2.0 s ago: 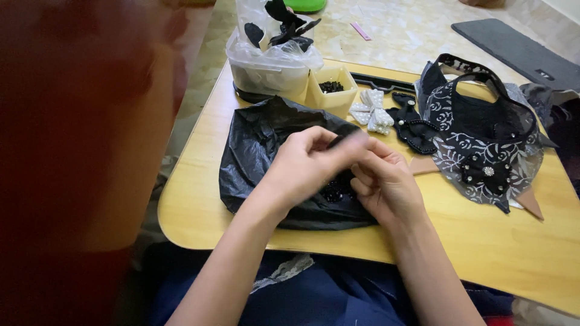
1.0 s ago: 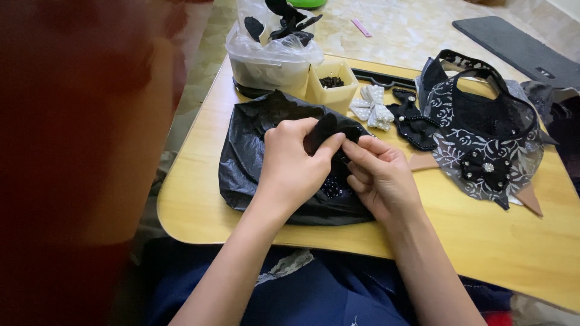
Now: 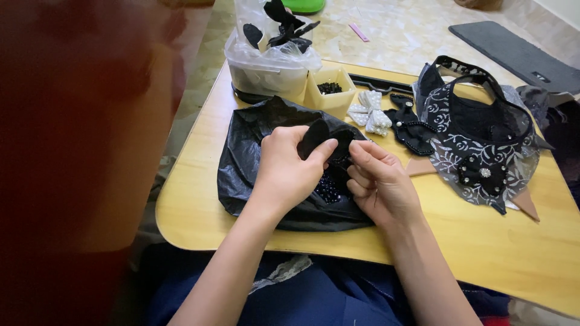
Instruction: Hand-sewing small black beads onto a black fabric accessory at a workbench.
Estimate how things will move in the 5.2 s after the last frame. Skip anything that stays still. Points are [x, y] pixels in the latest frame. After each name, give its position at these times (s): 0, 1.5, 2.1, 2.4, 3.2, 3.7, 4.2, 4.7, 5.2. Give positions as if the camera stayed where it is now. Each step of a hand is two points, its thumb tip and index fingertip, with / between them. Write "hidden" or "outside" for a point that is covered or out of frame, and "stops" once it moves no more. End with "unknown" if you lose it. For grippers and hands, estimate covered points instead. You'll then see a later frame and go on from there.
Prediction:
left hand: [327, 141]/[329, 149] [339, 152]/[332, 164] [331, 147]/[325, 152] [328, 144]/[326, 144] [328, 146]/[328, 148] [317, 147]/[318, 149] [321, 147]/[323, 153] [313, 142]/[315, 147] [316, 140]/[317, 145]
right hand: [352, 147]/[346, 143] [347, 147]/[345, 148] [341, 152]/[338, 149] [340, 153]/[341, 151] [346, 150]/[340, 144] [348, 146]/[347, 144] [347, 146]/[352, 150] [382, 131]/[355, 137] [359, 145]/[352, 146]

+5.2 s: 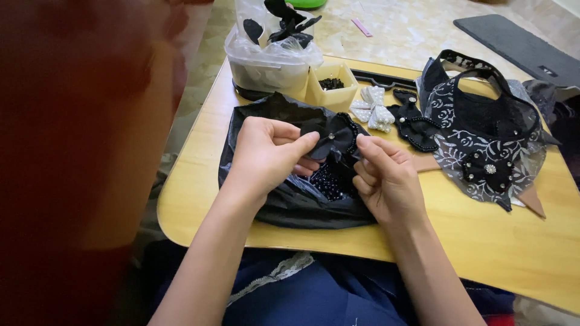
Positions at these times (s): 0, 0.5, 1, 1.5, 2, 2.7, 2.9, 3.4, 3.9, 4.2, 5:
black beaded fabric bow: [331, 137] [332, 138] [333, 141] [326, 163] [324, 155] [329, 158] [330, 158] [327, 157] [308, 143] [311, 141] hidden
left hand: [317, 136]/[318, 141] [318, 139]/[320, 142] [318, 142]/[321, 142] [329, 139]/[328, 130] [322, 130]/[323, 119] [330, 147]/[328, 130] [329, 146]/[326, 130] [327, 146]/[324, 130] [311, 139]/[307, 126] [322, 136]/[327, 124] [348, 161]/[350, 158]
right hand: [361, 141]/[354, 143] [365, 138]/[366, 153] [359, 144]/[355, 145] [360, 137]/[342, 150] [345, 154]/[342, 152] [346, 156]/[349, 155] [346, 156]/[347, 157] [353, 149]/[345, 146] [363, 140]/[345, 134] [389, 139]/[376, 115] [371, 138]/[360, 128]

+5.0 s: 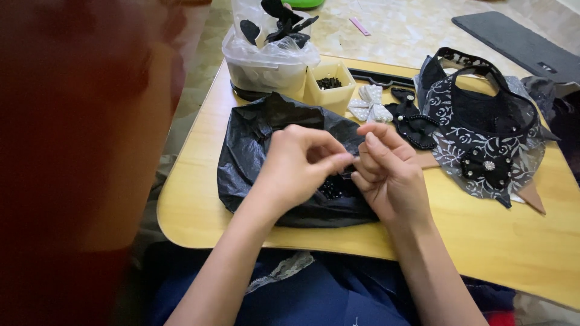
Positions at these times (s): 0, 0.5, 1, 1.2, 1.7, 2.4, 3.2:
sewing needle with thread: [353, 158] [321, 141] [305, 134] [294, 128] [354, 132] hidden hidden
left hand: [347, 160]/[349, 157] [337, 146]/[339, 144] [325, 140]/[327, 138] [320, 128]/[317, 131] [360, 134]/[360, 135] [359, 161]/[358, 142] [342, 173]/[343, 175]
right hand: [369, 137]/[359, 127] [351, 146]/[348, 145] [404, 120]/[399, 127] [452, 134]/[459, 141] [356, 146]/[358, 130] [440, 138]/[441, 149] [425, 143]/[428, 154]

